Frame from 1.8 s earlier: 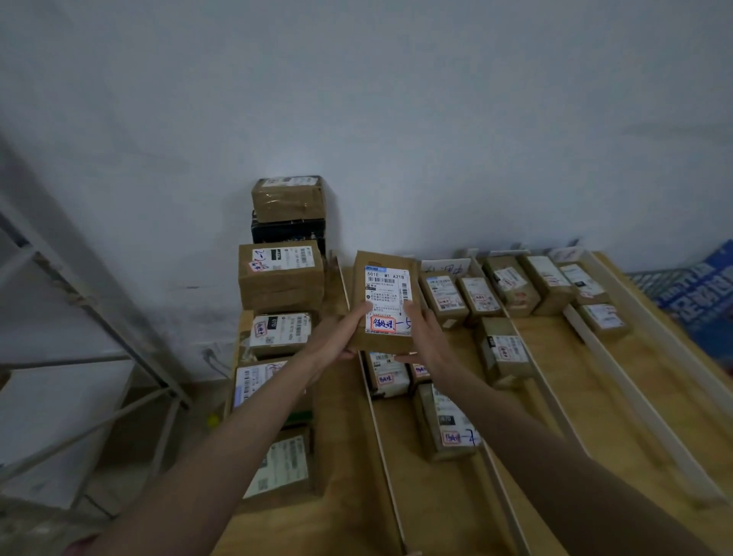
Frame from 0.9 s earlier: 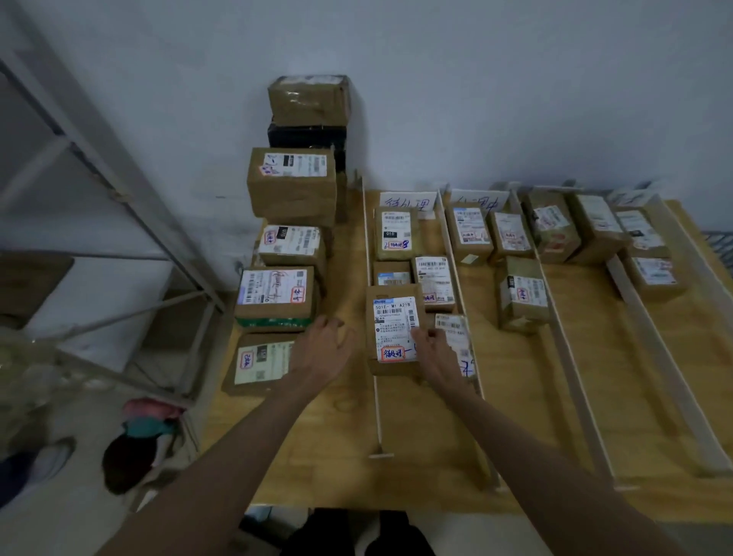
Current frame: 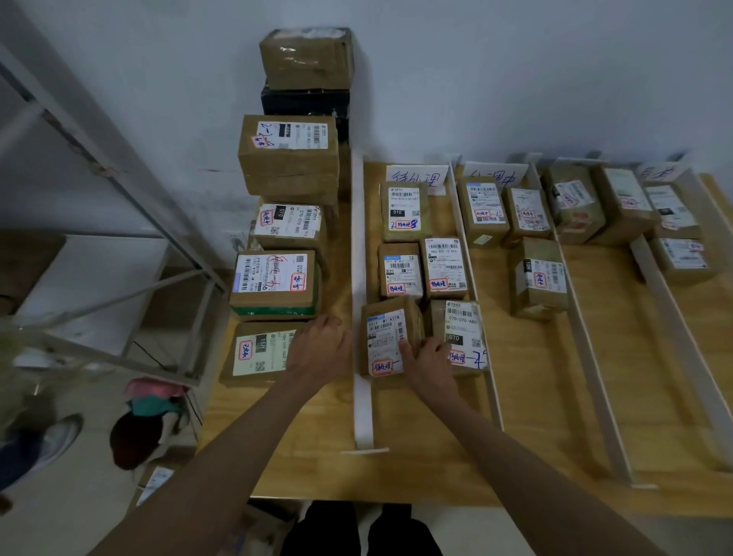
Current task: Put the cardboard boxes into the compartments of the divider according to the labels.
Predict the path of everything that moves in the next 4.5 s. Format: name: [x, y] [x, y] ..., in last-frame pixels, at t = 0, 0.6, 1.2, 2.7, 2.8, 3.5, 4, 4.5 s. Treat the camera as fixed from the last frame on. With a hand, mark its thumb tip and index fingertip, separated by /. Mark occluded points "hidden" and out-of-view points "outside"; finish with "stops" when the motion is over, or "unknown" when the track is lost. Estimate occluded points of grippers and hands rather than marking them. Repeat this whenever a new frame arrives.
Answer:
cardboard box with blue-cornered label marked 5: [392, 337] [400, 345] stops
cardboard box with green tape: [275, 282] [275, 282] [275, 282] [275, 282] [275, 282] [275, 282] [256, 272] [304, 259]
white divider strip: [360, 307] [356, 301] [373, 299] stops
left hand: [346, 328]/[340, 325] [364, 369]/[343, 345] [377, 371]/[366, 350] [287, 293]/[275, 267] [268, 289]/[256, 263] [237, 275]/[234, 282] [215, 240]/[222, 234] [265, 205]/[275, 197]
right hand: [401, 340]/[422, 346] [420, 359]/[433, 343] [422, 343]/[439, 330] [382, 288]/[390, 256] [367, 285]/[374, 256] [294, 284]/[300, 269] [280, 263]/[284, 273] [317, 249]/[334, 256]

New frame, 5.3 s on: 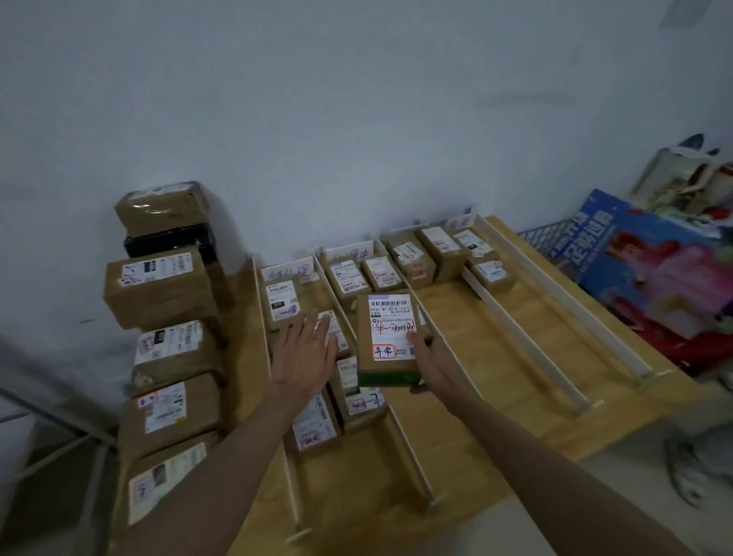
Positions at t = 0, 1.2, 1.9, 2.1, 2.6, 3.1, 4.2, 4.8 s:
cardboard box with green tape: [389, 338] [561, 289] [549, 284] [536, 297] [516, 308] [515, 304] stops
left hand: [332, 335]/[324, 320] [512, 292]/[497, 285] [530, 278]/[512, 274] [521, 283]/[504, 280] [500, 296]/[482, 292] [498, 297]/[479, 294] [432, 377]/[398, 369] [286, 466]/[249, 459]
right hand: [410, 331]/[417, 334] [585, 278]/[584, 290] [568, 270]/[568, 282] [554, 285]/[556, 295] [535, 293]/[535, 309] [532, 286]/[533, 296] [474, 322]/[451, 306] [348, 385]/[334, 358]

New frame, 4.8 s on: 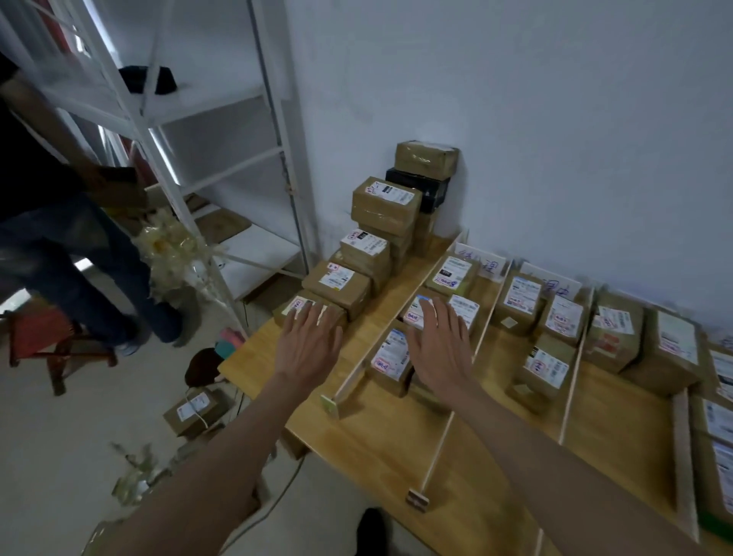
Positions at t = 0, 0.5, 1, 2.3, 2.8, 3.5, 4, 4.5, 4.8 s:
large cardboard box marked 2-2: [386, 204] [386, 204] [386, 204] [389, 203] [393, 208] [440, 242] [497, 297] [590, 406] [683, 448]
left hand: [339, 326]/[330, 308] [324, 251]/[321, 242] [339, 200]/[338, 194] [360, 175]/[358, 185] [365, 189]/[373, 205] [401, 212]/[397, 235] [447, 272]/[459, 254] [522, 363]/[528, 337] [595, 398]/[595, 370]
right hand: [414, 327]/[424, 307] [399, 253]/[411, 243] [394, 219]/[408, 214] [410, 177]/[414, 173] [402, 196]/[417, 207] [442, 233]/[451, 254] [511, 299]/[508, 318] [629, 428]/[616, 446] outside/[723, 488]

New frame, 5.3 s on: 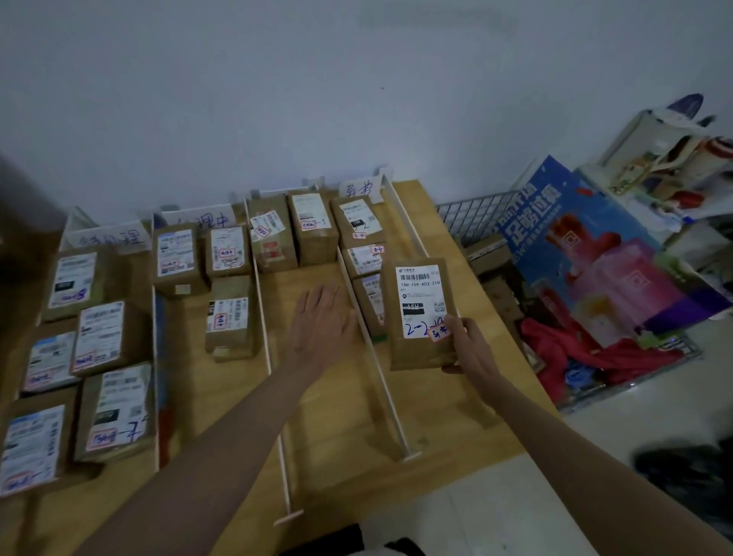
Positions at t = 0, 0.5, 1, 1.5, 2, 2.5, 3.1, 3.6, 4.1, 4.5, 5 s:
large cardboard box marked 2-2: [419, 313] [444, 348] [419, 367] [412, 366] stops
left hand: [349, 312]/[338, 289] [383, 340]/[363, 324] [362, 374]/[338, 360] [349, 369]/[326, 355] [357, 350]/[334, 335] [202, 389]/[169, 377] outside outside outside outside outside
right hand: [447, 315]/[448, 323] [471, 346]/[471, 351] [445, 365]/[448, 374] [436, 367]/[437, 375] [434, 345]/[442, 346] [317, 322]/[309, 302] outside outside outside outside outside

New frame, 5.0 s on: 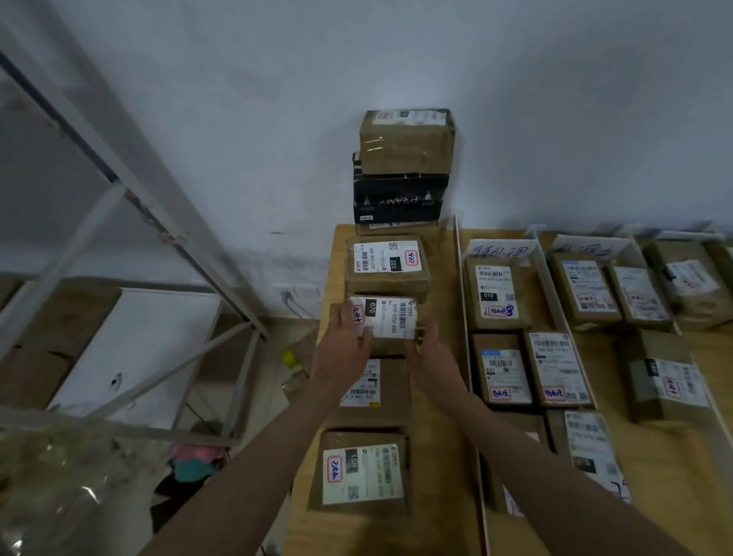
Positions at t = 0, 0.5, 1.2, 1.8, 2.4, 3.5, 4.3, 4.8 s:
small cardboard box with 070 label: [384, 322] [388, 334] [426, 333] [553, 365] [646, 381] [588, 352] [606, 358] [611, 358]
left hand: [368, 325]/[354, 305] [358, 331]/[351, 337] [401, 337]/[396, 353] [490, 352]/[474, 348] [592, 381]/[567, 364] [555, 348]/[536, 345] [559, 365]/[533, 351] [529, 383]/[501, 369]
right hand: [407, 338]/[413, 326] [413, 336]/[434, 328] [446, 330]/[452, 334] [604, 381]/[595, 378] [709, 392]/[686, 399] [630, 358]/[623, 366] [650, 358]/[651, 350] [633, 364]/[632, 327]

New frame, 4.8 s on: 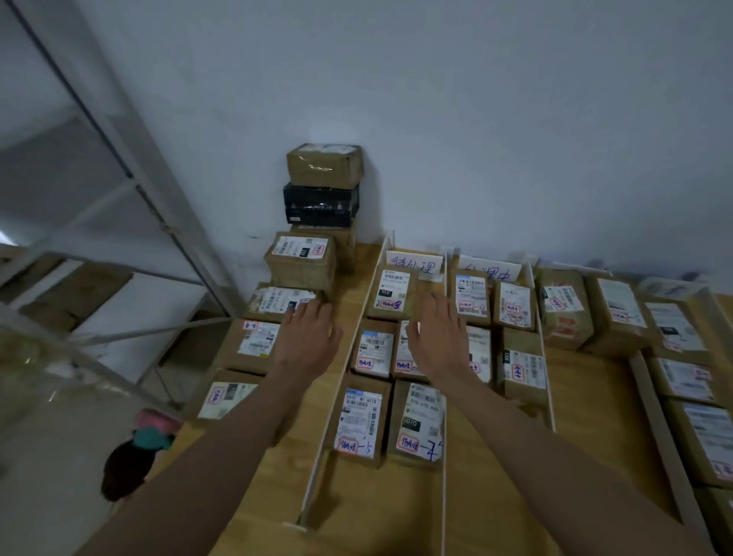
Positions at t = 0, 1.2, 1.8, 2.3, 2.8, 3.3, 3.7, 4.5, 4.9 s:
cardboard box with 032 label: [301, 257] [304, 257] [301, 266] [300, 277] [292, 279] [311, 277] [365, 303] [568, 447] [648, 475]
left hand: [335, 322]/[326, 315] [261, 255]/[260, 248] [263, 244]/[263, 237] [260, 270]/[259, 276] [259, 269]/[264, 279] [268, 267]/[277, 269] [308, 291]/[317, 303] [476, 413]/[472, 383] [559, 434]/[548, 399]
right hand: [415, 319]/[423, 294] [304, 265]/[312, 260] [298, 270]/[302, 268] [312, 268]/[324, 261] [278, 267]/[300, 271] [296, 270]/[314, 276] [351, 301]/[367, 311] [621, 497]/[613, 499] [730, 532]/[709, 528]

